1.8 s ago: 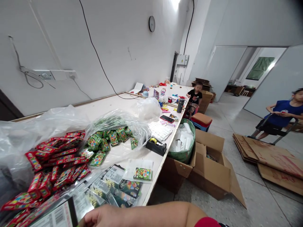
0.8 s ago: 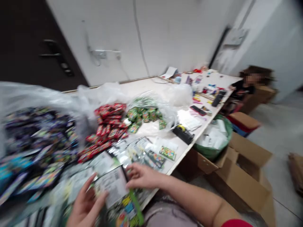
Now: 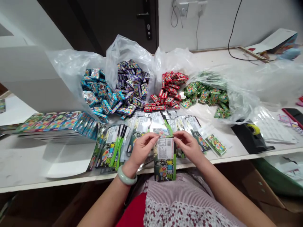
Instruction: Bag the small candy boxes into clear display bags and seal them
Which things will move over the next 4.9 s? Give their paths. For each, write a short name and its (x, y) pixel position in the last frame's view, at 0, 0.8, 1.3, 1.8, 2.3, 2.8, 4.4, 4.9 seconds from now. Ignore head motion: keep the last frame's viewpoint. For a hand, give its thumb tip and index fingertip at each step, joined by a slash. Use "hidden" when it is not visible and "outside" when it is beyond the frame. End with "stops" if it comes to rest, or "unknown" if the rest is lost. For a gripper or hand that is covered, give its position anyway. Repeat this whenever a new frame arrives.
black and green printed candy carton: (165, 159) (165, 160) (164, 161) (165, 158) (167, 157) (168, 157) (146, 136) (147, 137)
left hand: (158, 140)/(160, 141) (163, 138)/(161, 138) (160, 140)/(159, 142) (160, 142)/(160, 141) (158, 140)/(159, 140) (161, 141)/(161, 140) (128, 126)/(128, 121) unknown
right hand: (176, 140)/(174, 139) (170, 138)/(172, 137) (171, 140)/(172, 143) (171, 141)/(170, 141) (220, 127)/(217, 128) (218, 130)/(218, 133) (189, 110)/(187, 110) (204, 96)/(206, 92)

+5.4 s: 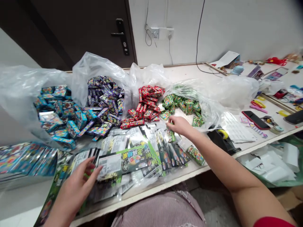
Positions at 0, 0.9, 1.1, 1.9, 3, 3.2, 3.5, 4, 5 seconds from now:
black and green printed candy carton: (122, 162) (129, 157) (128, 160) (129, 162) (132, 165) (133, 165) (134, 164) (134, 165) (136, 169)
small green candy box: (170, 134) (156, 146) (151, 153) (152, 156) (154, 156) (154, 156) (154, 155) (155, 155) (156, 164)
left hand: (104, 165)/(98, 157) (126, 174)/(121, 147) (126, 175)/(121, 148) (127, 179)/(123, 150) (128, 184)/(127, 154) (129, 183)/(129, 153) (131, 182)/(128, 153) (129, 182)/(130, 156) (131, 185)/(133, 157)
right hand: (165, 124)/(167, 124) (158, 156)/(149, 137) (158, 162)/(144, 146) (157, 167)/(143, 150) (160, 163)/(145, 152) (158, 163)/(146, 150) (161, 164)/(148, 151) (158, 164)/(148, 150) (157, 172)/(150, 158)

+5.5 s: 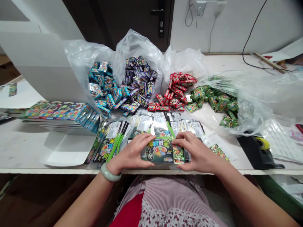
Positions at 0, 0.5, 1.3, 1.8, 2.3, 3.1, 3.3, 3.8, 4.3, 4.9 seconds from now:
black and green printed candy carton: (159, 150) (159, 140) (134, 132) (138, 133) (143, 136) (149, 142) (148, 142) (149, 138) (131, 134) (123, 135)
small red candy box: (162, 108) (162, 108) (160, 105) (178, 129) (172, 135) (167, 137) (166, 133) (159, 135) hidden hidden
small purple candy box: hidden hidden hidden hidden hidden hidden hidden hidden (140, 100) (155, 110)
left hand: (153, 164)/(157, 137) (154, 155)/(154, 130) (135, 145)/(130, 123) (138, 146)/(134, 125) (140, 149)/(138, 128) (145, 157)/(146, 133) (145, 156)/(145, 131) (146, 154)/(144, 130) (130, 148)/(124, 125) (124, 147)/(118, 126)
right hand: (178, 163)/(172, 144) (176, 145)/(176, 132) (165, 107)/(164, 106) (176, 121)/(175, 123) (171, 142)/(174, 127) (176, 144)/(163, 130) (173, 141)/(163, 126) (165, 147)/(161, 127) (145, 105)/(144, 102) (159, 110)/(158, 108)

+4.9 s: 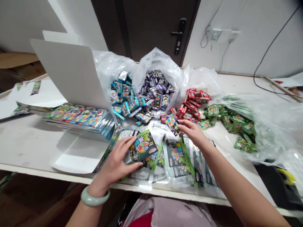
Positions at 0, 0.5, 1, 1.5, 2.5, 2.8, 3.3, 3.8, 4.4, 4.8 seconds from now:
black and green printed candy carton: (141, 147) (151, 151) (151, 153) (159, 157) (162, 154) (155, 152) (128, 155) (135, 156) (134, 147) (159, 154)
small purple candy box: (173, 124) (176, 145) (182, 147) (181, 154) (182, 152) hidden hidden hidden hidden hidden
small blue candy box: hidden hidden hidden hidden hidden hidden hidden (132, 105) (159, 120) (200, 132)
left hand: (140, 160)/(137, 138) (149, 165)/(149, 142) (149, 167)/(149, 144) (155, 175)/(158, 147) (158, 171)/(158, 145) (154, 170)/(152, 142) (129, 175)/(121, 145) (134, 176)/(128, 146) (133, 161)/(127, 139) (157, 169)/(156, 143)
right hand: (177, 125)/(175, 123) (185, 155)/(180, 137) (185, 158)/(175, 138) (185, 164)/(173, 144) (177, 168)/(174, 145) (172, 151)/(169, 147) (131, 105)/(132, 103) (131, 106)/(132, 103) (162, 121)/(161, 113) (197, 140)/(204, 128)

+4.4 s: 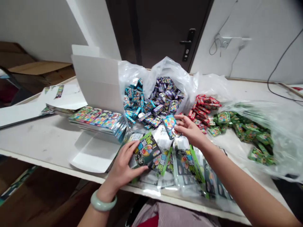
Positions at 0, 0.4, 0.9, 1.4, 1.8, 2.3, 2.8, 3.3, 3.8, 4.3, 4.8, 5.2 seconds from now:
black and green printed candy carton: (146, 151) (171, 159) (176, 160) (183, 160) (192, 196) (195, 200) (195, 201) (194, 203) (200, 200) (196, 194) (195, 192) (202, 200)
small blue candy box: (170, 126) (213, 140) (194, 159) hidden hidden hidden hidden hidden hidden hidden hidden hidden
left hand: (145, 165)/(141, 143) (168, 175)/(167, 149) (171, 177)/(171, 151) (182, 176)/(174, 148) (186, 179)/(179, 158) (185, 167)/(185, 166) (192, 166)/(188, 168) (190, 177)/(190, 177) (187, 169)/(187, 167) (187, 164)/(186, 163) (186, 164)/(185, 162) (195, 170)/(194, 171)
right hand: (173, 127)/(172, 119) (211, 148)/(218, 136) (195, 155)/(190, 144) (195, 165)/(189, 147) (204, 174)/(204, 165) (209, 174)/(207, 170) (200, 169)/(202, 173) (201, 180)/(204, 182) (203, 173)/(202, 171) (256, 168)/(252, 168) (257, 170)/(254, 171) (225, 172)/(224, 176)

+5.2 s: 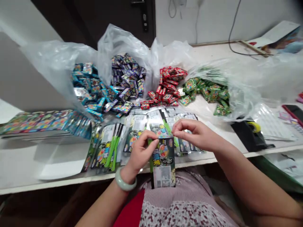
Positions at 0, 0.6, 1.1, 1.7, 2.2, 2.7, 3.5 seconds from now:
black and green printed candy carton: (163, 162) (158, 165) (158, 165) outside (29, 130) (18, 143) (53, 156)
open display box with white lid: (46, 124) (46, 124) (46, 124) (46, 124) (46, 124) (21, 144) (29, 170)
left hand: (156, 140)/(156, 141) (154, 140)/(154, 141) (157, 142)/(152, 139) outside (35, 147)/(36, 132) (16, 148)/outside outside
right hand: (176, 133)/(178, 137) (157, 137)/(161, 140) (157, 139)/(160, 139) (139, 137)/(142, 137) (14, 127)/(28, 121) (16, 140)/(32, 138) (5, 208)/outside

